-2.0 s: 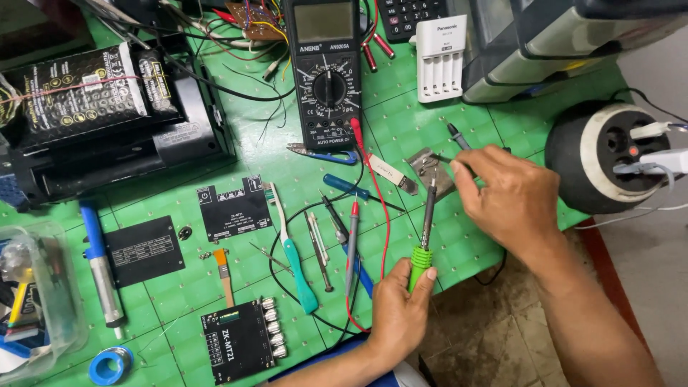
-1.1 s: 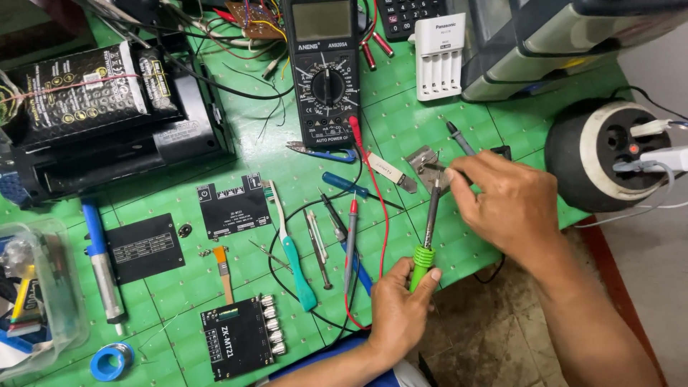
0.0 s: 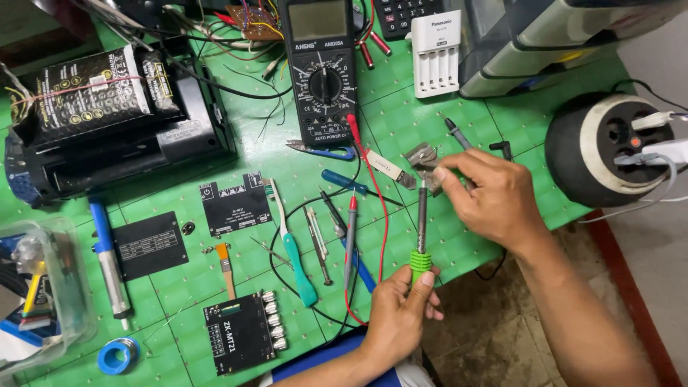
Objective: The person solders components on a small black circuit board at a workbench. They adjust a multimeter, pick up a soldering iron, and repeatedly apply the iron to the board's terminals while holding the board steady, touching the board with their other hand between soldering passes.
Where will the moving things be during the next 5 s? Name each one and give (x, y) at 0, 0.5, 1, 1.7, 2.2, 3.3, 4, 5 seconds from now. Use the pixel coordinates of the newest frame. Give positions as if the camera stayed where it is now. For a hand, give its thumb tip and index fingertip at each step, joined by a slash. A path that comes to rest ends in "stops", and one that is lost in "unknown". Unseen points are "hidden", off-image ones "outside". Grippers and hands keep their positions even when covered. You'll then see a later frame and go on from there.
green-handled soldering iron: (420, 260) (415, 253) (414, 249) (410, 249) (413, 252) (420, 256) (422, 256) (410, 256)
small green utility knife: (433, 169) (429, 166) (432, 155) (429, 163) (435, 155) (442, 161) stops
left hand: (431, 274)/(439, 279) (424, 267)/(438, 271) (420, 262)/(432, 281) (421, 264)/(411, 283) (425, 266)/(411, 287) (435, 273)/(411, 293) (437, 274)/(409, 292) (419, 268)/(428, 288)
right hand: (442, 170)/(440, 170) (438, 166)/(437, 164) (437, 152)/(436, 153) (436, 156)/(435, 160) (441, 153)/(441, 157) (450, 162)/(450, 164) (455, 165)/(454, 171) (448, 169)/(447, 168)

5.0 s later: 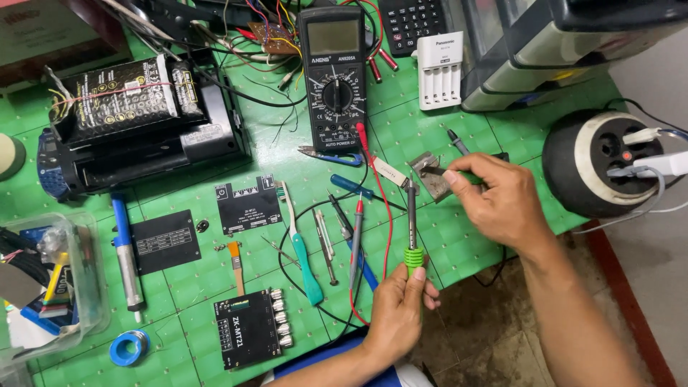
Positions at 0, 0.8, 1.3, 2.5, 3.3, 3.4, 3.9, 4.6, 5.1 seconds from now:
green-handled soldering iron: (414, 257) (408, 256) (425, 256) (339, 309) (327, 317) (327, 316) (330, 309) (316, 319) (324, 312)
small green utility knife: (442, 172) (452, 230) (448, 223) stops
thin solder wire strand: (177, 313) (177, 313) (177, 313) hidden (204, 325) (206, 322) (211, 318) (204, 323) (205, 321)
left hand: (422, 269)/(431, 288) (416, 268)/(431, 281) (409, 284)/(417, 282) (155, 316)/(153, 310) (161, 347)/(169, 344) (165, 343)/(173, 342) (177, 341)/(180, 340) (165, 351)/(167, 350) (166, 345)/(171, 345)
right hand: (451, 174)/(450, 173) (453, 230)/(454, 224) (439, 297)/(437, 278) (346, 316)/(349, 298) (340, 327)/(342, 309) (339, 326)/(341, 309) (341, 319)/(343, 301) (327, 327)/(328, 312) (338, 318)/(337, 308)

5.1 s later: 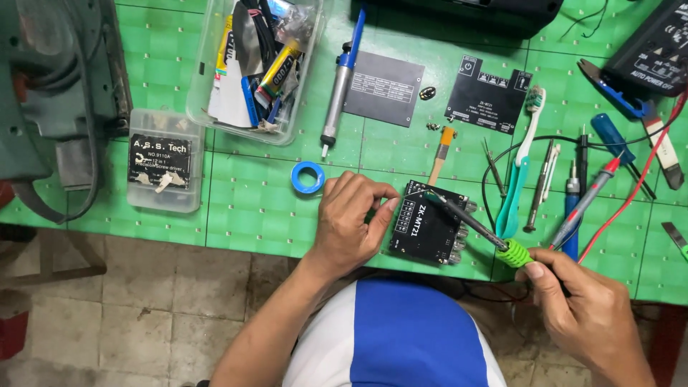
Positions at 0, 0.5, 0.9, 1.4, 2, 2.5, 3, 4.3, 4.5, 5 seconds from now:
right hand: (537, 268)/(530, 257) (534, 265)/(519, 271) (536, 266)/(523, 264) (536, 267)/(525, 262) (534, 268)/(525, 261) (533, 271)/(524, 269) (524, 275)/(530, 257) (520, 274)/(531, 264) stops

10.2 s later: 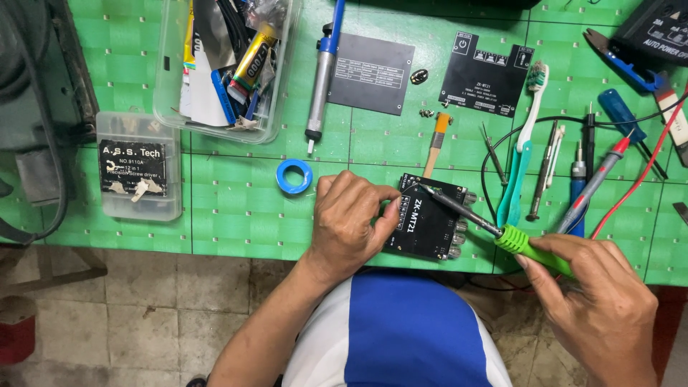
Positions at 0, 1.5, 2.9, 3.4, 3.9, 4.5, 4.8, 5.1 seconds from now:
green-handled soldering iron: (512, 239) (519, 242) (564, 262) (563, 261) (534, 255) (517, 248) stops
left hand: (394, 194)/(391, 199) (394, 194)/(389, 203) (381, 203)/(377, 205) (392, 200)/(389, 203) (387, 201)/(382, 205) stops
right hand: (521, 257)/(534, 247) (530, 262)/(543, 248) (578, 278)/(593, 265) (578, 276)/(585, 262) (554, 269)/(557, 256) (537, 265)/(538, 250) stops

